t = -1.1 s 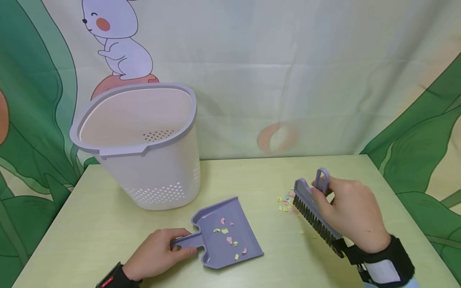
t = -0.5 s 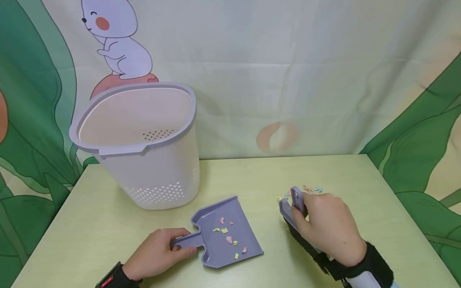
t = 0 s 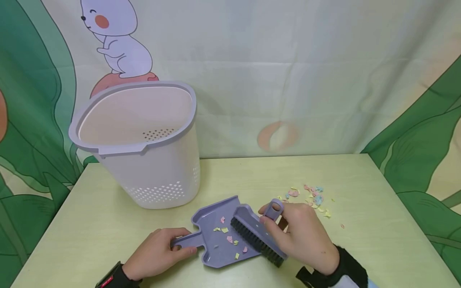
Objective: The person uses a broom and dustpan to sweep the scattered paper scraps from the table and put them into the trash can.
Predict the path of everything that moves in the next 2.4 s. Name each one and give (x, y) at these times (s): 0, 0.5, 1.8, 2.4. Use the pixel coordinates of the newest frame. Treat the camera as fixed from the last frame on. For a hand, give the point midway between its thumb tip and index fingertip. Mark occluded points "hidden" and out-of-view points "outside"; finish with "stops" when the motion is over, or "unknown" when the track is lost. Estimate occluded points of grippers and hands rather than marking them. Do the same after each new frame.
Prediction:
purple plastic dustpan: (224, 233) (225, 232) (200, 182) hidden
purple hand brush with dark bristles: (257, 234) (281, 214) (293, 242) hidden
colored paper scraps: (228, 238) (229, 236) (207, 186) hidden
left hand: (193, 237) (193, 235) (148, 193) unknown
right hand: (254, 208) (275, 193) (284, 218) unknown

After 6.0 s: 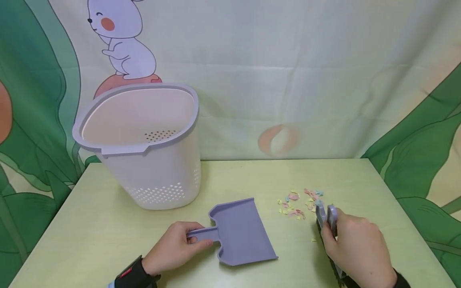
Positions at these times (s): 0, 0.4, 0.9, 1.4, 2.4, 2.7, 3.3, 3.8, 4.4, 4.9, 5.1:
purple plastic dustpan: (239, 233) (240, 233) (241, 237) (243, 236) (241, 235) (242, 237) (239, 241) (239, 242) (238, 232) stops
purple hand brush with dark bristles: (326, 230) (310, 232) (277, 256) (311, 223) (273, 239) (282, 239) (292, 248) (283, 239) (293, 211) (275, 225) (266, 234)
colored paper scraps: (292, 208) (292, 208) (292, 208) (292, 208) (260, 236) (247, 247) (246, 247) (246, 247) (246, 247) (246, 247) (246, 241)
right hand: (314, 221) (297, 228) (272, 232) (302, 206) (269, 228) (278, 222) (285, 222) (284, 214) (284, 205) (269, 220) (263, 226)

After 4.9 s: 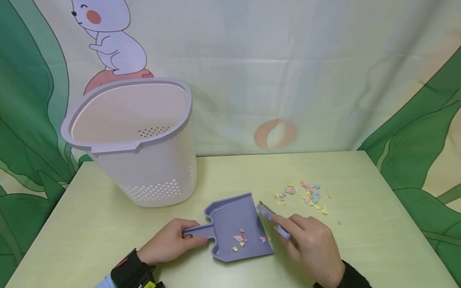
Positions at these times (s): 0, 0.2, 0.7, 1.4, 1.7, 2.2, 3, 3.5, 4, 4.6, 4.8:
purple hand brush with dark bristles: (272, 220) (262, 229) (272, 218) (267, 224) (260, 230) (299, 203) (282, 217) (266, 234) (291, 206) (264, 226) (260, 236)
right hand: (265, 215) (260, 221) (276, 205) (264, 214) (265, 217) (294, 190) (271, 210) (265, 223) (281, 199) (260, 219) (258, 226)

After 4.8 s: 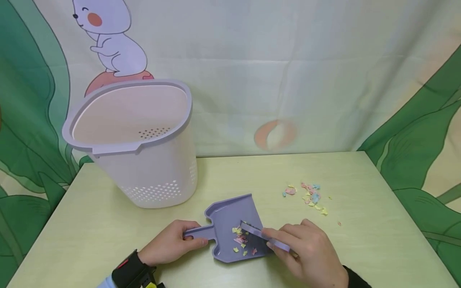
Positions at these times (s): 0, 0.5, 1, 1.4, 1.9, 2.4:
purple plastic dustpan: (236, 230) (236, 229) (236, 230) (235, 228) (226, 208) hidden
purple hand brush with dark bristles: (261, 237) (277, 218) (272, 229) (275, 234) (296, 216) hidden
colored paper scraps: (241, 238) (241, 237) (241, 237) (241, 237) (233, 217) hidden
left hand: (202, 232) (202, 232) (202, 232) (202, 230) (190, 216) unknown
right hand: (258, 226) (272, 211) (264, 218) (273, 217) (296, 198) unknown

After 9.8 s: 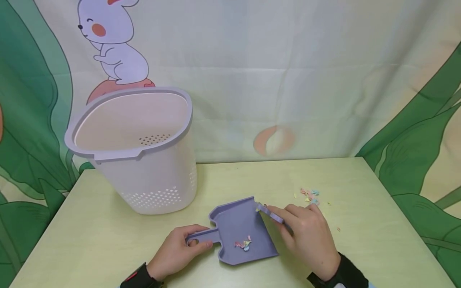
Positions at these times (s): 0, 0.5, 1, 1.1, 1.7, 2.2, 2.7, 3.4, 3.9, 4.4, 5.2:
purple hand brush with dark bristles: (272, 216) (266, 236) (311, 210) (317, 211) (305, 207) (265, 242) (304, 208) (295, 204) (260, 239) (297, 213) (288, 226)
right hand: (262, 207) (262, 218) (299, 193) (305, 193) (295, 200) (262, 222) (295, 190) (282, 197) (256, 225) (288, 195) (278, 208)

